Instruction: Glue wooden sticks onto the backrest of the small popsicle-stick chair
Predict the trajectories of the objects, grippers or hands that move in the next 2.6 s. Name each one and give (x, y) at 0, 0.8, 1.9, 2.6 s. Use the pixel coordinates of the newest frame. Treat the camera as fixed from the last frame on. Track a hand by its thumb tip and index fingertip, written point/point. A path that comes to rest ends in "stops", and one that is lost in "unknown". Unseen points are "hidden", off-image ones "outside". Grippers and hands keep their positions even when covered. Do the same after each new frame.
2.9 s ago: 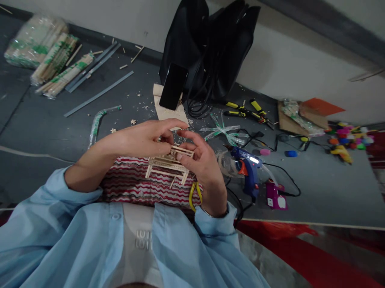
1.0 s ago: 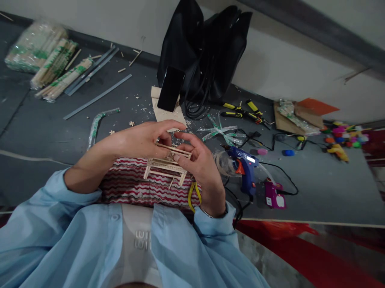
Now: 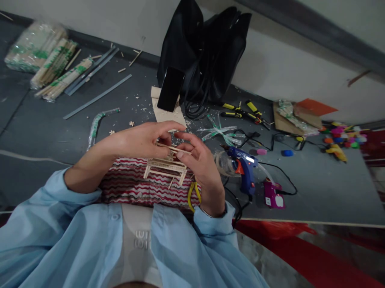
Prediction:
small wooden stick chair: (167, 163) (166, 163) (167, 155) (166, 152)
left hand: (172, 152)/(185, 132) (172, 153)/(185, 133) (169, 131)/(182, 127) (170, 128)/(173, 138)
right hand: (175, 153)/(175, 136) (170, 156)/(172, 138) (189, 149)/(171, 141) (186, 148)/(169, 140)

